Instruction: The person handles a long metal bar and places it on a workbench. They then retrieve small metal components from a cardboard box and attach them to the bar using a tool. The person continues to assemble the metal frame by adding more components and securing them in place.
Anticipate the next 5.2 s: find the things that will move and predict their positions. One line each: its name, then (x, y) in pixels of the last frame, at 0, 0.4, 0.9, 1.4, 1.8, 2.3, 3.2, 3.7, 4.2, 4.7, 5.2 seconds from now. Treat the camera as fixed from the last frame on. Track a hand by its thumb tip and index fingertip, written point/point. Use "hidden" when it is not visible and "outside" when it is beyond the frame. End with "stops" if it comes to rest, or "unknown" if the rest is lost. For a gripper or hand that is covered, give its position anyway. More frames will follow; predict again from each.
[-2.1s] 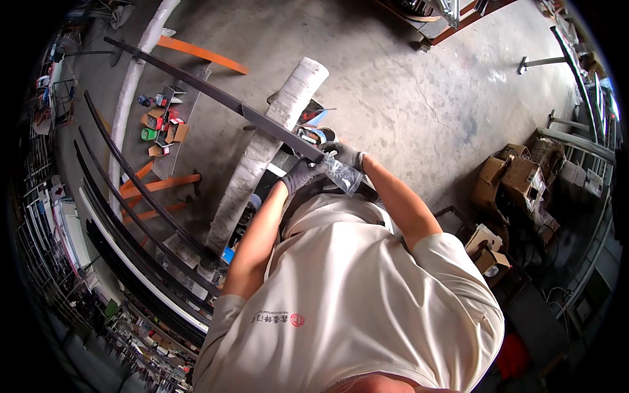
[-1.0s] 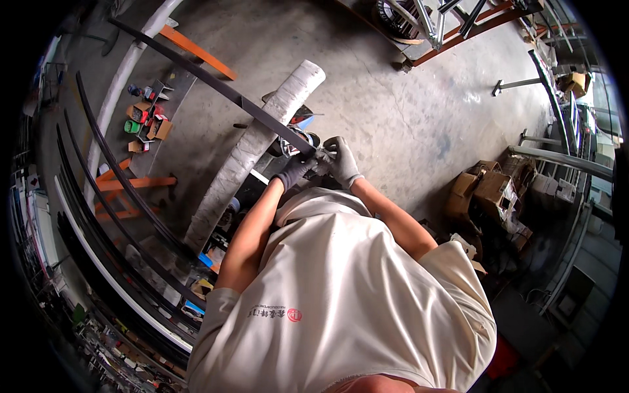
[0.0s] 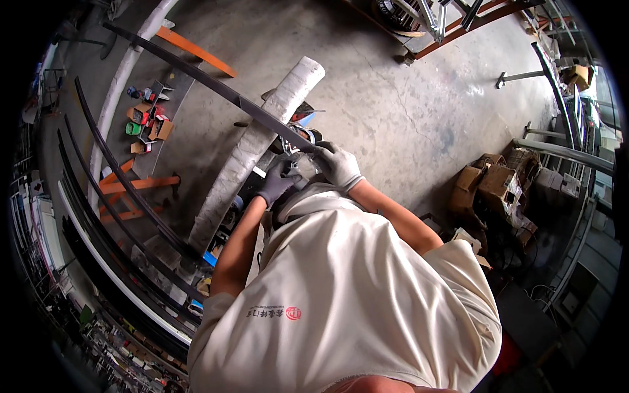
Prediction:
small roll of clear wrapping film: (290, 170) (317, 171) (333, 132) (326, 149) (320, 161) (311, 180) (348, 144) (322, 161) (298, 178) hidden hidden
left hand: (299, 177)/(295, 160) (316, 179)/(314, 152) (330, 137)/(329, 119) (322, 141)/(328, 119) (300, 164)/(295, 155) (309, 186)/(309, 176) (308, 142)/(307, 134) (300, 153)/(308, 147) (295, 170)/(297, 157) (294, 136)/(301, 134) (301, 135)/(302, 133)
right hand: (317, 160)/(313, 149) (318, 161)/(316, 149) (334, 145)/(342, 131) (316, 152)/(318, 147) (312, 154)/(307, 151) (323, 183)/(320, 165) (339, 155)/(337, 135) (320, 160)/(311, 145) (321, 154)/(320, 138) (313, 172)/(297, 151) (327, 156)/(324, 156)

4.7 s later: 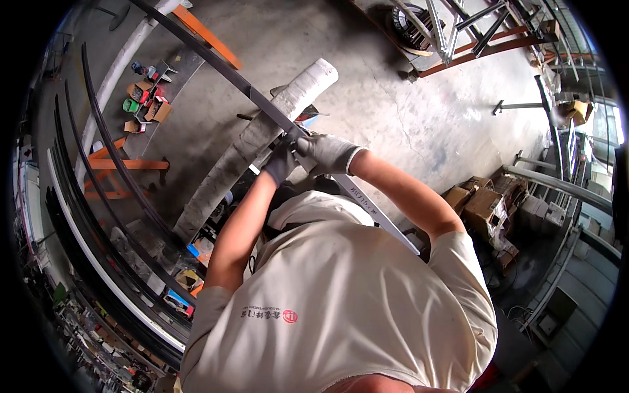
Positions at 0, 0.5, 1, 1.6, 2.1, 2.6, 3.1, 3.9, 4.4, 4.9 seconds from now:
long dark metal bar: (261, 102) (257, 105) (255, 106) (260, 103) (258, 97) (252, 84) (240, 92) (263, 94) (272, 108) (293, 130)
small clear bag of hardware: (315, 154) (309, 148) (316, 162) (321, 155) (322, 153) (323, 154) (316, 154) (316, 140) (294, 129) (332, 159)
small roll of clear wrapping film: hidden hidden hidden (311, 175) (341, 143) hidden hidden (410, 195) (393, 293) (452, 302)
left hand: (297, 136)/(304, 135) (304, 135)/(305, 134) (311, 160)/(315, 160) (301, 165)/(313, 163) (315, 145)/(320, 141) (315, 144)/(321, 144) (310, 145)/(317, 144) (312, 129)/(321, 135) (302, 136)/(318, 139) (364, 172)/(365, 178)
right hand: (314, 173)/(301, 151) (326, 161)/(322, 160) (322, 162)/(318, 160) (308, 193)/(308, 160) (332, 148)/(335, 129) (311, 153)/(310, 153) (312, 152)/(314, 152) (413, 192)/(407, 194) (398, 296)/(393, 291) (448, 301)/(446, 300)

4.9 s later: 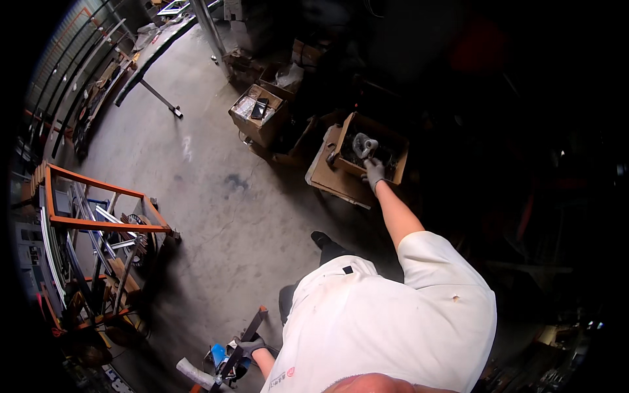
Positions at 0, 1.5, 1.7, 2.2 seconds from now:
long dark metal bar: (231, 362) outside outside outside
small clear bag of hardware: (234, 351) hidden (252, 384) (252, 384)
left hand: (230, 337)/(237, 330) (269, 339)/(276, 350) (233, 342)/(237, 353) (142, 379)/(141, 380)
right hand: (367, 160)/(370, 158) (162, 283)/(164, 280) (158, 301)/(160, 299) (140, 289)/(142, 289)

